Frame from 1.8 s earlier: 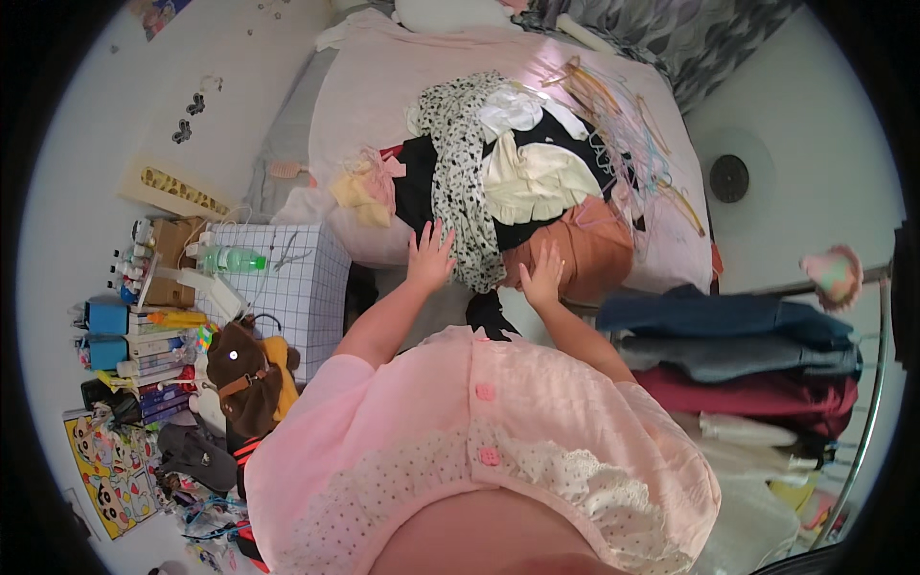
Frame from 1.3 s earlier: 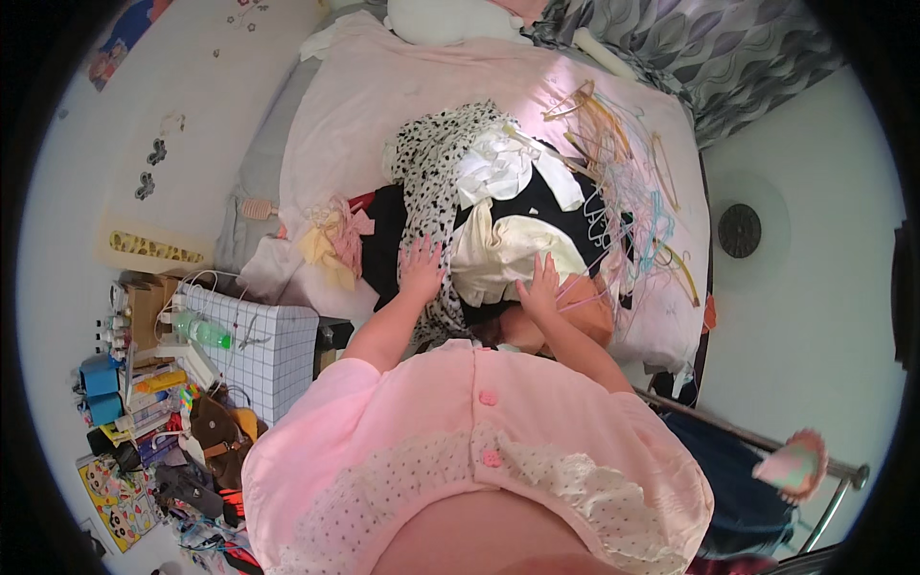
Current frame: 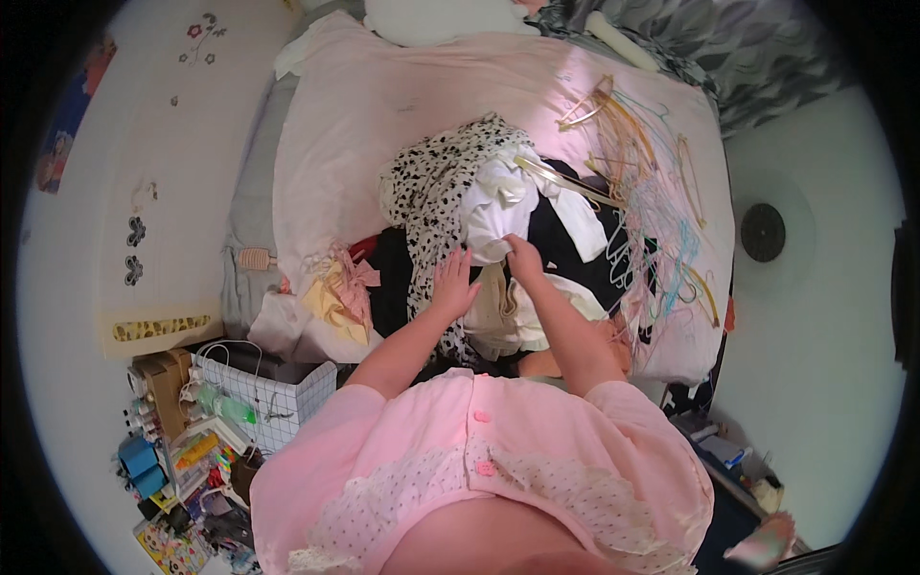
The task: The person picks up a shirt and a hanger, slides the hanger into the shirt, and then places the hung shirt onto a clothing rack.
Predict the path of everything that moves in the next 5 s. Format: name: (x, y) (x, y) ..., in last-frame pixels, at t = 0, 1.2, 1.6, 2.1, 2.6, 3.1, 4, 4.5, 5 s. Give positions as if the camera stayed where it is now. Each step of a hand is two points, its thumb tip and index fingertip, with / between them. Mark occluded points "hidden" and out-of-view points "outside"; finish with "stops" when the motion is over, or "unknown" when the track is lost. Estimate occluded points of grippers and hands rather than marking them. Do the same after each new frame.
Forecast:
white shirt: (496, 216) (514, 258) (537, 292) (596, 291) (577, 308) (582, 311) (563, 324) (587, 305) (596, 308)
left hand: (477, 285)/(468, 252) (513, 289)/(525, 281) (512, 276)/(524, 252) (532, 243)/(540, 235) (559, 273)/(563, 258) (566, 289)/(575, 280) (576, 271)/(582, 264) (532, 280)/(545, 268) (545, 286)/(549, 281)
right hand: (511, 254)/(505, 242) (522, 294)/(525, 278) (564, 294)/(559, 278) (624, 298)/(634, 277) (597, 283)/(594, 270) (620, 289)/(636, 269) (571, 299)/(596, 253) (647, 275)/(649, 252) (651, 278)/(650, 258)

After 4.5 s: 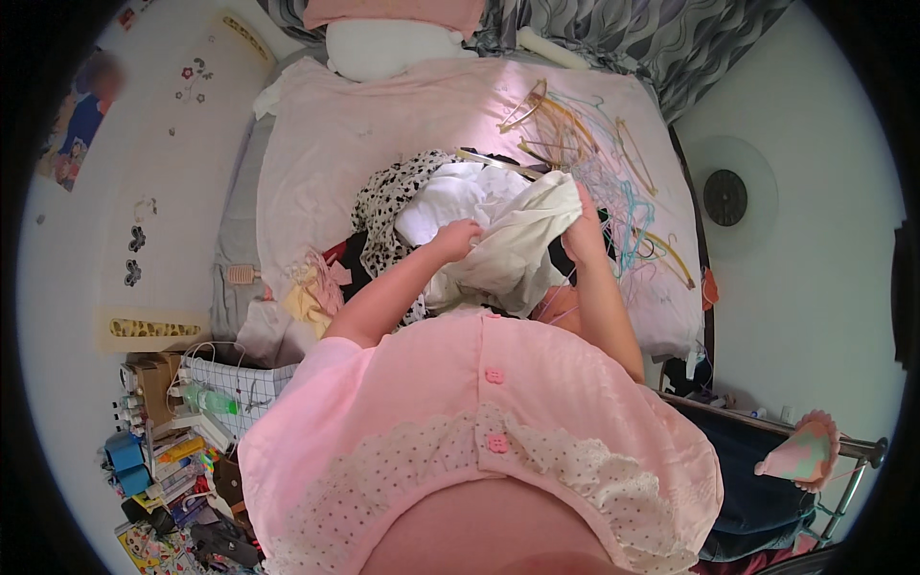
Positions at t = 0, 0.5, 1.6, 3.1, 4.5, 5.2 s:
white shirt: (515, 241) (523, 243) (494, 237) (494, 247) (480, 284) (509, 251)
left hand: (473, 244)/(484, 232) (483, 245)/(489, 243) (472, 189)/(470, 192) (464, 231)/(465, 210) (435, 248)/(437, 247) (491, 231)/(487, 222)
right hand: (559, 197)/(556, 177) (567, 202)/(564, 187) (527, 235)/(521, 223) (515, 236)/(523, 229) (546, 288)/(538, 286) (591, 274)/(591, 270)

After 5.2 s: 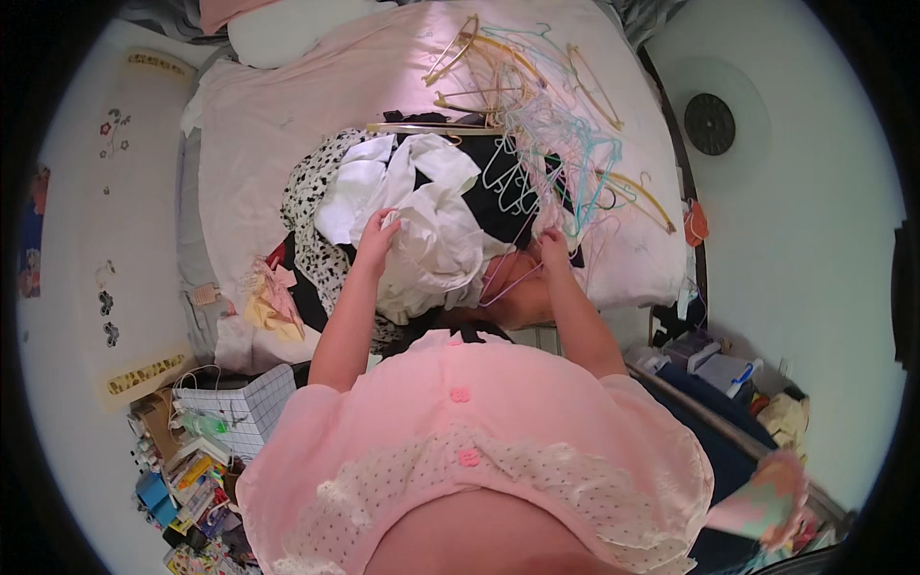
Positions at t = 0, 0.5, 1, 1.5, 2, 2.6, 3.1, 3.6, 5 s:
white shirt: (427, 237) (425, 241) (431, 239) (438, 237) (439, 240) (422, 240) (428, 242) (419, 250) (394, 259)
turquoise plastic hanger: (595, 177) (588, 169) (589, 169) (600, 201) (600, 208) (585, 214) (590, 204) (574, 212) (456, 238)
left hand: (401, 222)/(398, 209) (386, 241)/(380, 232) (393, 235)/(389, 226) (406, 228)/(404, 220) (408, 225)/(406, 217) (381, 231)/(383, 222) (386, 226)/(388, 220) (376, 227)/(373, 221) (329, 212)/(331, 206)
right hand: (542, 235)/(542, 229) (567, 218)/(570, 212) (577, 219)/(571, 231) (582, 239)/(572, 239) (591, 253)/(584, 251) (584, 259)/(573, 258) (583, 252)/(578, 255) (579, 257)/(564, 272) (488, 218)/(487, 240)

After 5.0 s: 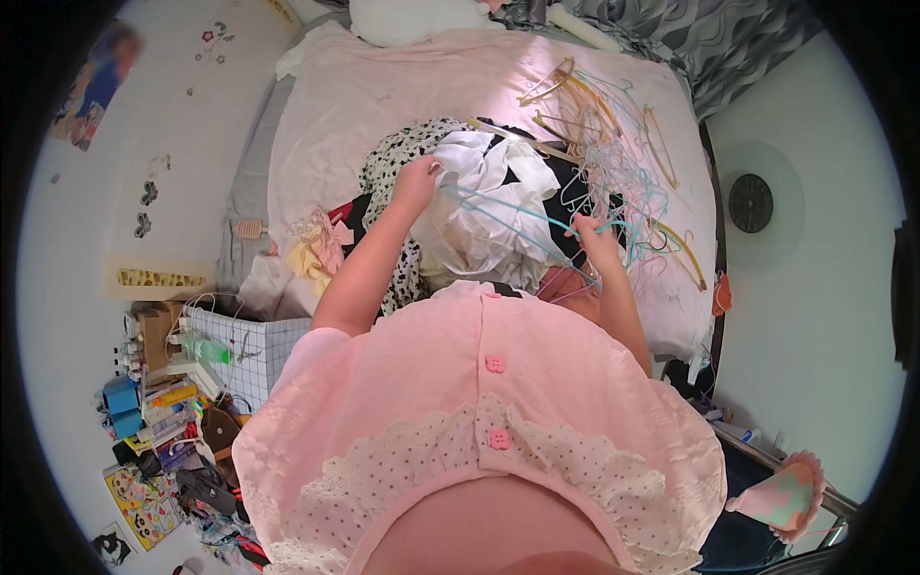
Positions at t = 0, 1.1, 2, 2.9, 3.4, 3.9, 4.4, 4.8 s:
white shirt: (482, 230) (502, 203) (502, 197) (484, 202) (487, 209) (487, 222) (487, 222) (489, 234)
turquoise plastic hanger: (543, 227) (574, 228) (584, 224) (584, 227) (581, 221) (568, 225) (559, 229) (560, 220)
left hand: (438, 168)/(439, 165) (459, 169)/(461, 148) (457, 164)/(456, 172) (429, 129)/(435, 124) (464, 162)/(466, 147) (492, 184)/(488, 178) (481, 171)/(478, 167) (504, 211)/(513, 199)
right hand: (578, 215)/(570, 235) (599, 207)/(587, 228) (628, 207)/(616, 221) (608, 217)/(599, 235) (605, 211)/(597, 227) (579, 205)/(575, 228) (568, 211)/(566, 232) (569, 200)/(566, 222)

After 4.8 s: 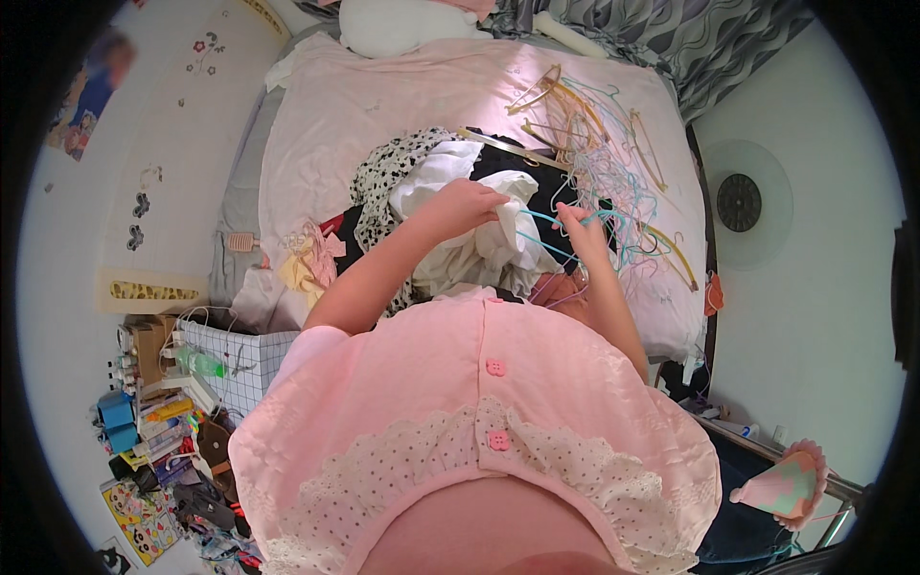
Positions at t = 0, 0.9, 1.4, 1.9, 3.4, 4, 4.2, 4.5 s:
white shirt: (482, 241) (487, 221) (474, 220) (471, 216) (490, 220) (486, 217) (488, 222) (489, 225)
turquoise plastic hanger: (551, 226) (544, 163) (554, 144) (538, 132) (558, 185) (566, 190) (558, 195) (559, 197)
left hand: (496, 218)/(504, 206) (470, 180)/(479, 156) (479, 167)/(489, 150) (455, 161)/(463, 142) (471, 182)/(462, 179) (453, 185)/(452, 172) (480, 185)/(481, 173) (480, 196)/(478, 185)
right hand: (559, 205)/(557, 227) (533, 213)/(541, 206) (510, 201)/(488, 206) (508, 214)/(504, 214) (581, 170)/(559, 179) (595, 180)/(575, 188) (581, 179)/(563, 191) (575, 181)/(557, 194)

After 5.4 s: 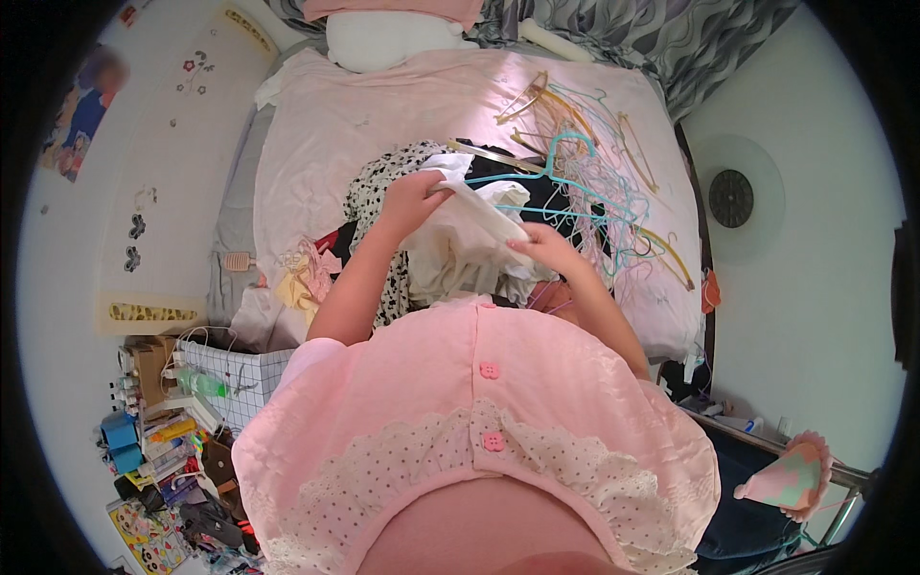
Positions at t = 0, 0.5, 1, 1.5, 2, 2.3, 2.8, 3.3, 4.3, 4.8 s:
white shirt: (467, 237) (463, 237) (473, 237) (482, 233) (474, 238) (466, 235) (483, 240) (487, 240) (487, 241) (511, 245)
turquoise plastic hanger: (546, 193) (519, 160) (512, 155) (552, 162) (503, 181) (479, 169) (493, 183) (492, 184) (491, 141) (470, 144)
left hand: (452, 193)/(443, 189) (423, 189)/(419, 186) (429, 191)/(426, 186) (444, 193)/(439, 190) (473, 187)/(459, 186) (450, 180)/(437, 179) (444, 206)/(436, 198) (450, 209)/(435, 208) (470, 191)/(480, 181) (475, 239)/(484, 225)
right hand: (511, 241)/(514, 240) (516, 226)/(518, 219) (555, 191)/(539, 198) (581, 188)/(561, 199) (536, 202)/(517, 223) (522, 220)/(520, 218) (571, 207)/(587, 192) (562, 211)/(575, 187) (511, 195)/(509, 186) (528, 195)/(522, 184)

